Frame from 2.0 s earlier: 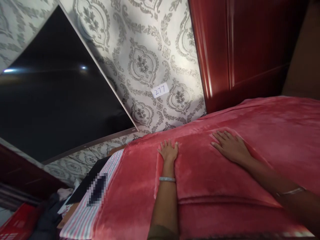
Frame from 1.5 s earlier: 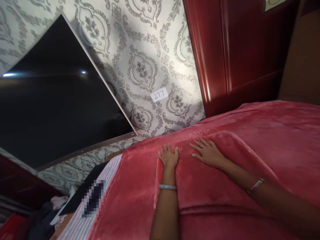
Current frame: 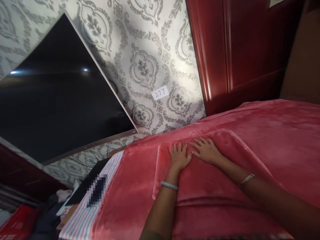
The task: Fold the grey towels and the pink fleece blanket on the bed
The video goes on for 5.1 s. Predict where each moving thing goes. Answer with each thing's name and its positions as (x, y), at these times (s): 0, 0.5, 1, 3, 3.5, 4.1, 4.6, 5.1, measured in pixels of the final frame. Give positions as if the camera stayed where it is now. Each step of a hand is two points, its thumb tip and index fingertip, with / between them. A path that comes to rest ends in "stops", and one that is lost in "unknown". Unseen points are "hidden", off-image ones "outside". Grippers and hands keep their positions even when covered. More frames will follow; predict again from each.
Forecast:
pink fleece blanket: (205, 170) (205, 170) (205, 170) (197, 168) stops
left hand: (191, 154)/(187, 144) (196, 185)/(191, 166) (195, 186)/(192, 168) (153, 169)/(150, 163) (181, 159)/(174, 148) (182, 160)/(175, 150) (191, 184)/(186, 167) (189, 184)/(185, 169)
right hand: (192, 151)/(189, 143) (219, 182)/(210, 166) (220, 182)/(210, 167) (230, 148)/(228, 139) (188, 156)/(185, 146) (188, 157)/(185, 148) (211, 178)/(203, 165) (213, 178)/(205, 165)

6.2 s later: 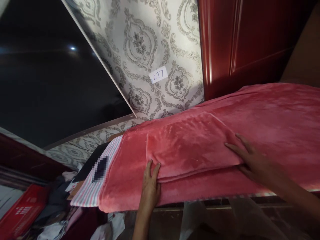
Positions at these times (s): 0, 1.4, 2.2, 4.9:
pink fleece blanket: (190, 147) (199, 160) (200, 164) (205, 165)
left hand: (153, 184)/(159, 165) (163, 138)/(159, 133) (187, 152)/(180, 139) (157, 157)/(150, 148)
right hand: (239, 160)/(225, 144) (204, 126)/(203, 117) (196, 146)/(194, 135) (241, 139)/(240, 133)

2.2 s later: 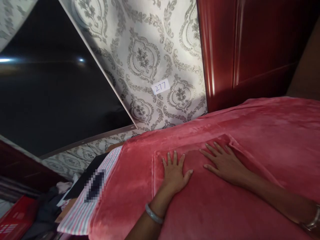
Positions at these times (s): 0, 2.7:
pink fleece blanket: (207, 187) (215, 190)
left hand: (192, 171)/(184, 155) (159, 178)/(151, 165)
right hand: (202, 165)/(200, 151) (256, 162)/(252, 153)

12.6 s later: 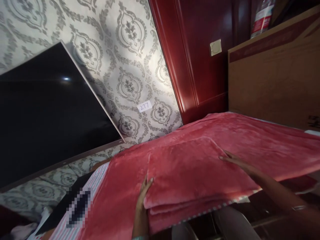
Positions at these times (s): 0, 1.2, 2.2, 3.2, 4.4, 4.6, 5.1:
right hand: (218, 156)/(215, 150) (201, 140)/(199, 143) (199, 146)/(198, 148) (200, 143)/(201, 147) (200, 147)/(199, 150) stops

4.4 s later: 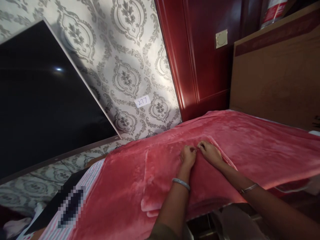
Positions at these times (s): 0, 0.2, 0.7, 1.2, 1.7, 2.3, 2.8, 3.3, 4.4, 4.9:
left hand: (194, 151)/(196, 150) (194, 151)/(196, 150) (194, 149)/(195, 152) (194, 151)/(196, 152) (194, 151)/(197, 151) (193, 152)/(196, 153) (195, 152)/(196, 150) (212, 171)/(210, 166) (222, 192)/(218, 181) (221, 193)/(219, 183)
right hand: (200, 146)/(198, 149) (199, 146)/(197, 149) (198, 147)/(197, 151) (197, 146)/(199, 151) (198, 143)/(200, 149) (198, 149)/(204, 153) unknown

